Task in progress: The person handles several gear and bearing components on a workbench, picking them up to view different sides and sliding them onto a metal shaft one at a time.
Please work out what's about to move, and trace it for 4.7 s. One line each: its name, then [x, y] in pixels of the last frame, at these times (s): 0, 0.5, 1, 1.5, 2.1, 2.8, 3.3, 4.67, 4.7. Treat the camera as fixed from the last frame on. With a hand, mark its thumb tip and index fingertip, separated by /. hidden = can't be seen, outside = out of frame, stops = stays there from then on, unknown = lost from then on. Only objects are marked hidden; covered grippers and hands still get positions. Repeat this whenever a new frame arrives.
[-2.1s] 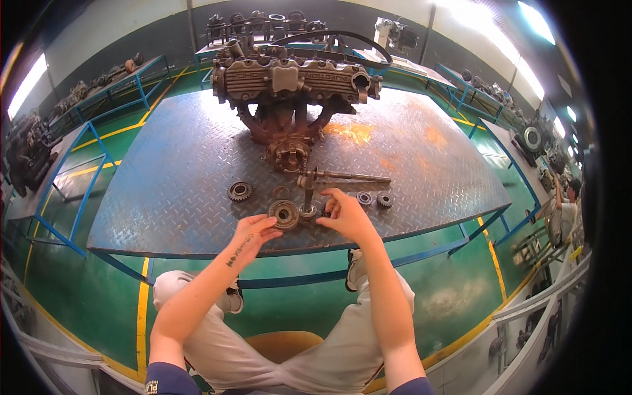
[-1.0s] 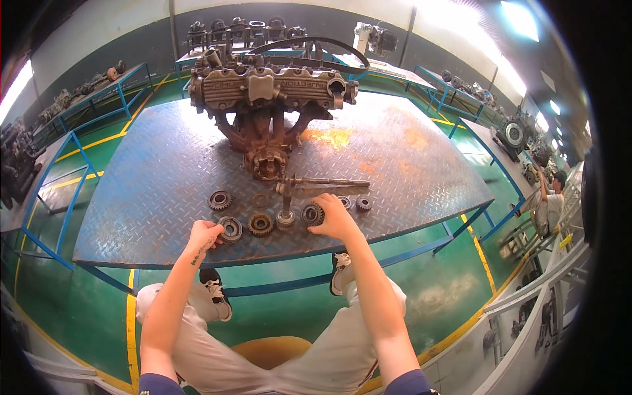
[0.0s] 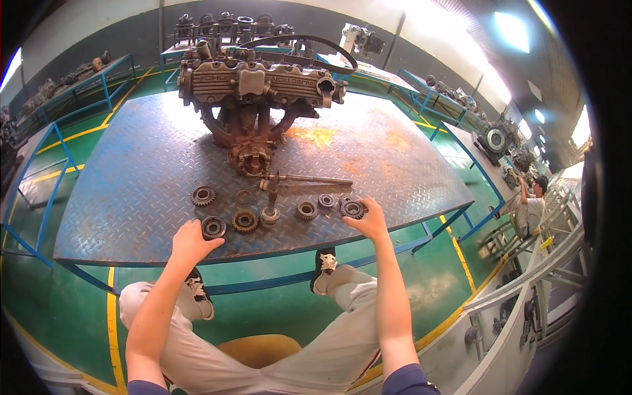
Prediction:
brownish toothed gear: [245, 221] [245, 221] [246, 221] [246, 218] [245, 218] [252, 178] [272, 188] [269, 213] [269, 213]
dark gear with raised collar: [306, 210] [306, 210] [306, 210] [306, 210] [306, 210] [306, 210] hidden [293, 173] [291, 172]
medium dark steel gear: [353, 209] [342, 219] stops
left hand: [222, 244]/[199, 231] [225, 239]/[206, 216] [249, 233]/[243, 205] [248, 230]/[246, 208] [245, 236]/[247, 210] [255, 197]/[258, 162] [268, 205]/[276, 176] [230, 234]/[228, 203] [229, 236]/[227, 205]
right hand: [345, 219]/[356, 204] [336, 229]/[348, 211] [337, 230]/[347, 212] [339, 228]/[350, 203] [342, 216]/[351, 197] [260, 225]/[267, 199] [276, 221]/[279, 203] [284, 185]/[299, 164] [280, 184]/[296, 163]

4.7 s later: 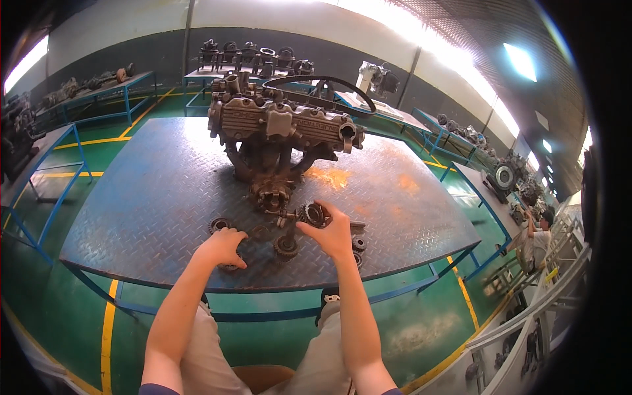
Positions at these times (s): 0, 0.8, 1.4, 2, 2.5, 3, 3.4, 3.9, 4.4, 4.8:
large steel synchronizer hub: [228, 263] [234, 257] [236, 249] [257, 222] [282, 222] [284, 233] [288, 234] [289, 238] hidden hidden
dark gear with raised collar: [313, 214] [291, 239] [291, 242] [291, 242] [291, 242] hidden hidden hidden hidden hidden
medium dark steel gear: [357, 260] [357, 260] [354, 260] [353, 259] [349, 258] [350, 258] [354, 230] [302, 212] [293, 229] [293, 231]
left hand: [245, 268]/[246, 238] [235, 275]/[234, 251] [235, 266]/[237, 242] [263, 239]/[258, 203] [286, 237]/[280, 200] [289, 248]/[283, 215] [292, 250]/[286, 218] [277, 260]/[271, 223] [234, 272]/[233, 244] [237, 272]/[236, 246]
right hand: [301, 224]/[316, 205] [282, 251]/[297, 228] [324, 256]/[337, 224] [343, 273]/[355, 249] [336, 272]/[351, 252] [342, 271]/[351, 253] [339, 239]/[357, 222] [291, 224]/[305, 200] [287, 241]/[298, 216] [288, 245]/[300, 216]

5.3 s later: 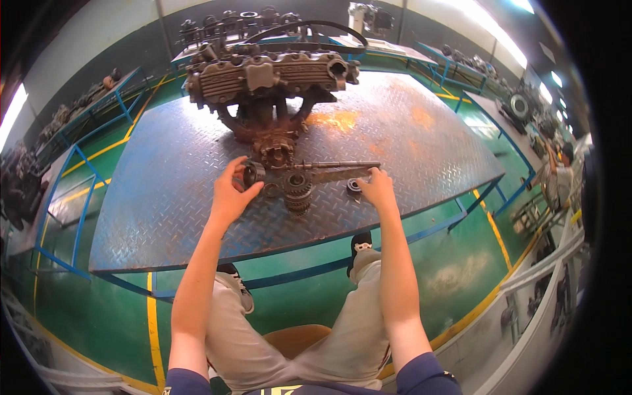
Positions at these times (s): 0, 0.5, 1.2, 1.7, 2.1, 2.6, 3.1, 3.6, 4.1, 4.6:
large flat toothed gear: [227, 194] [227, 194] [227, 194] [227, 194] [231, 192] [229, 194] [231, 192] [234, 159] [290, 159] [293, 162]
small silver ball bearing: [354, 186] [351, 186] [339, 170] [326, 155] [298, 166] [294, 171] [293, 171] [293, 171] hidden hidden
compact dark gear: [251, 175] [283, 162] [286, 175] [293, 183] [293, 183] [293, 183] [293, 183] [293, 183] hidden hidden
left hand: [259, 185]/[246, 160] [283, 177]/[274, 149] [285, 187]/[282, 159] [260, 173]/[253, 154] [241, 201]/[227, 179] [237, 204]/[217, 180] [239, 201]/[222, 183] [245, 170]/[227, 146] [296, 174]/[283, 144] [298, 178]/[287, 144]
right hand: [357, 182]/[370, 172] [343, 202]/[353, 185] [341, 190]/[349, 182] [322, 156]/[333, 150] [294, 173]/[303, 159] [295, 181]/[300, 162] [343, 158]/[350, 144] [363, 190]/[379, 174] [362, 193]/[373, 176] [363, 188]/[372, 174]

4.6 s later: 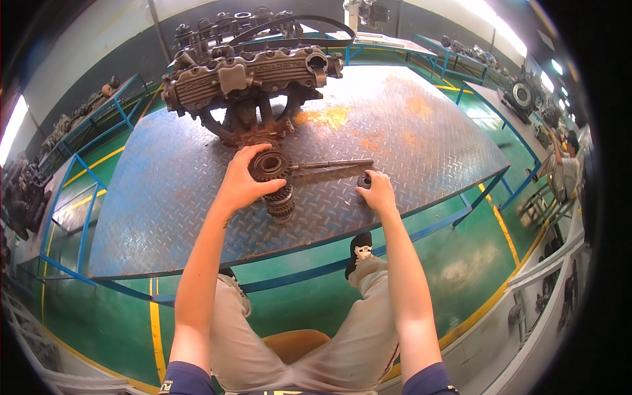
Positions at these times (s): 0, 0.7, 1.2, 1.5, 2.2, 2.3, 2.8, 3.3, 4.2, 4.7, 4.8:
large flat toothed gear: [270, 167] [261, 173] [257, 182] [264, 183] [270, 185] [270, 185] [272, 167] [276, 170] hidden hidden hidden
small thick pinion gear: [364, 181] [276, 152] [275, 158] [275, 157] [269, 160] [267, 160] [267, 155] hidden hidden hidden hidden
thin metal bearing sleeve: hidden hidden hidden hidden [256, 192] [256, 193] [238, 130] [265, 151] [271, 153] [266, 150] [265, 149]
left hand: [279, 183]/[268, 147] [287, 189]/[267, 146] [283, 194]/[269, 153] [275, 198]/[264, 161] [263, 200]/[253, 183] [262, 202]/[253, 186] [242, 142]/[240, 125] [264, 166]/[266, 136] [234, 161]/[243, 147] [239, 173]/[244, 153] [245, 175]/[246, 150]
right hand: [358, 188]/[367, 172] [272, 164]/[280, 132] [276, 170]/[280, 138] [274, 172]/[278, 138] [260, 181]/[269, 139] [260, 183]/[267, 139] [263, 179]/[276, 131] [266, 184]/[277, 135] [290, 157]/[282, 145] [278, 159]/[277, 141] [266, 164]/[274, 141]

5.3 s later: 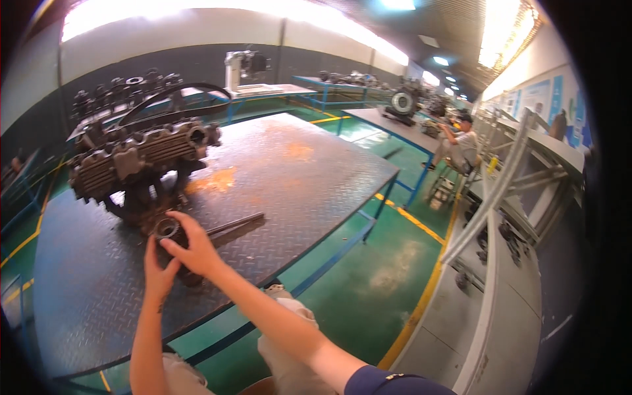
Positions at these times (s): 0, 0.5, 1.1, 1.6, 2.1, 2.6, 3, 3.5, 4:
small thick pinion gear: hidden hidden [167, 236] [162, 237] [166, 233] [167, 232] [169, 229] [143, 228] [138, 269]
thin metal bearing sleeve: [167, 228] [163, 226] [225, 233] [228, 248] [233, 264] stops
left hand: [178, 257]/[160, 229] [177, 242]/[162, 225] [179, 240]/[164, 224] [170, 243]/[157, 225] [172, 241]/[161, 223] [175, 240]/[164, 221] [182, 234]/[167, 215] [152, 227]/[140, 215] [149, 268]/[137, 263]
right hand: [166, 242]/[171, 213] [163, 241]/[167, 213] [216, 246]/[226, 228] [226, 266]/[227, 262] [171, 262]/[175, 221] [175, 256]/[177, 220] [180, 253]/[187, 217] [173, 260]/[184, 218] [176, 259]/[186, 215]

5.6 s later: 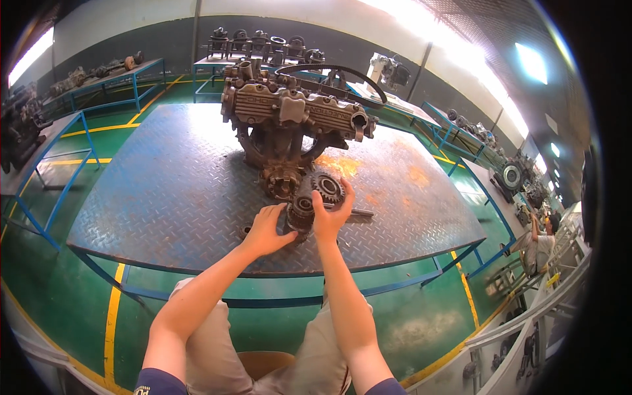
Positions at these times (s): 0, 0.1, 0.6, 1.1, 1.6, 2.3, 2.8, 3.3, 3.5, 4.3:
large flat toothed gear: [327, 189] [337, 190] [365, 213] [359, 231] [356, 234] [371, 236] stops
small silver ball bearing: [303, 204] [303, 204] [304, 205] [299, 205] [298, 202] [213, 210] [204, 230] [209, 231] stops
compact dark gear: [300, 213] [300, 213] [300, 213] hidden hidden [298, 212] [303, 204] [339, 202] [333, 220] [324, 241]
left hand: [293, 235]/[285, 206] [299, 232]/[289, 201] [306, 219]/[300, 196] [303, 215]/[297, 199] [304, 212]/[296, 197] [218, 216]/[208, 203] [205, 239]/[199, 221] [237, 224]/[232, 199] [265, 222]/[260, 195] [298, 228]/[289, 206]
right hand: [312, 194]/[341, 179] [324, 192]/[349, 182] [350, 214]/[376, 208] [341, 234]/[368, 220] [341, 238]/[368, 227] [287, 223]/[308, 201] [293, 213]/[312, 195] [332, 201]/[342, 203] [321, 221]/[337, 218] [318, 249]/[335, 238]

